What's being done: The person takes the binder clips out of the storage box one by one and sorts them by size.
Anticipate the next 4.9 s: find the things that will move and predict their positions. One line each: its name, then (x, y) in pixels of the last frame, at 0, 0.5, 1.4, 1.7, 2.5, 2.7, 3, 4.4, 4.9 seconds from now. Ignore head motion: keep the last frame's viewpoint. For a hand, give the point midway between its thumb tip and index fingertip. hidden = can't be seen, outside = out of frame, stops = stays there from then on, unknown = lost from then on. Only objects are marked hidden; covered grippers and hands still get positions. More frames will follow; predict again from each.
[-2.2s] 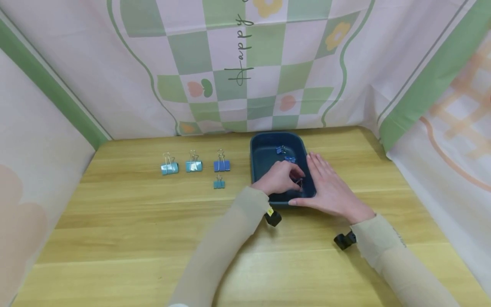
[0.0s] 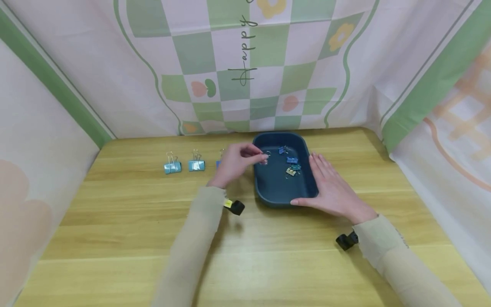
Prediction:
pink binder clip: (265, 160) (227, 155) (194, 183) (196, 184) (193, 187) stops
left hand: (276, 156) (236, 152) (202, 177) (207, 183) (202, 183) (202, 173) (234, 160) (307, 156) (306, 161)

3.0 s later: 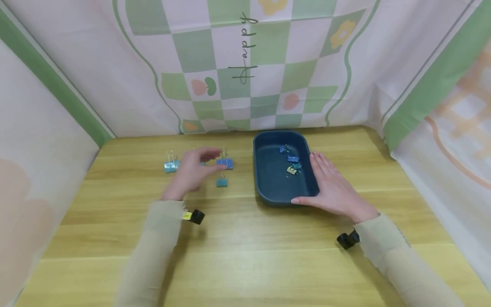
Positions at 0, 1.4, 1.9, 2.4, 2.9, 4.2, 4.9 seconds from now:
medium blue binder clip: (293, 159) hidden hidden (294, 162) (292, 156) (222, 139) (180, 172)
left hand: (235, 159) (308, 155) (307, 160) (306, 158) (303, 152) (234, 134) (193, 169)

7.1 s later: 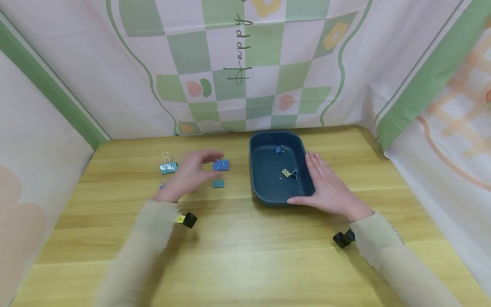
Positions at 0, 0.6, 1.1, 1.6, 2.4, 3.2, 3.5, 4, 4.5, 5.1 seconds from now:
small yellow binder clip: (286, 173) (286, 173) (286, 173) (286, 174) (286, 174) (287, 178) (286, 178) (287, 175) (283, 159) (252, 155)
left hand: (234, 164) (278, 171) (296, 170) (304, 167) (300, 174) (301, 177) (301, 172) (301, 172) (296, 158) (265, 153)

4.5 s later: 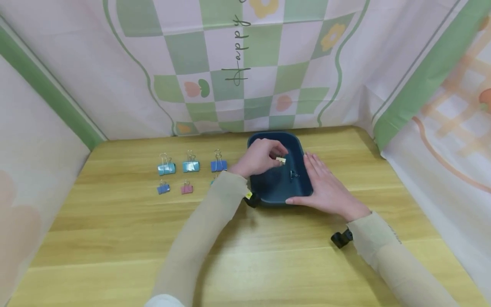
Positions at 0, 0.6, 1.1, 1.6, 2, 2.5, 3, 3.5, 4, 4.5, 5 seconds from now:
small yellow binder clip: (281, 159) (250, 156) (225, 174) (220, 200) (219, 204) stops
left hand: (294, 158) (264, 154) (238, 173) (233, 197) (232, 202) (232, 198) (250, 177) (272, 171) (291, 167) (303, 166) (308, 169)

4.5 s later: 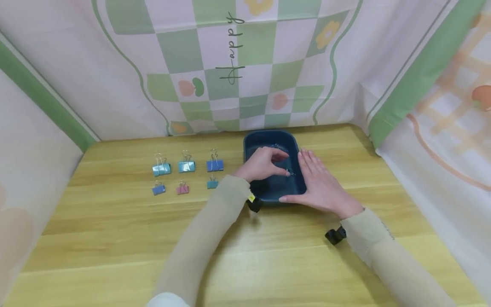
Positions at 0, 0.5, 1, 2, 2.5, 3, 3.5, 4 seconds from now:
small teal binder clip: (289, 173) (288, 174) (287, 174) (284, 169) (266, 158) (237, 158) (204, 177) (192, 196)
left hand: (299, 165) (304, 167) (299, 174) (296, 169) (277, 159) (250, 158) (217, 178) (205, 197)

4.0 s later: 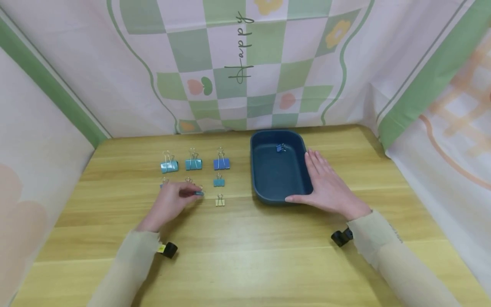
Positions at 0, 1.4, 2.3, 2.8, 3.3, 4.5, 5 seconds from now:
small teal binder clip: (199, 194) (193, 203) stops
left hand: (212, 195) (207, 179) (257, 173) (283, 171) (295, 165) (298, 143) (297, 148)

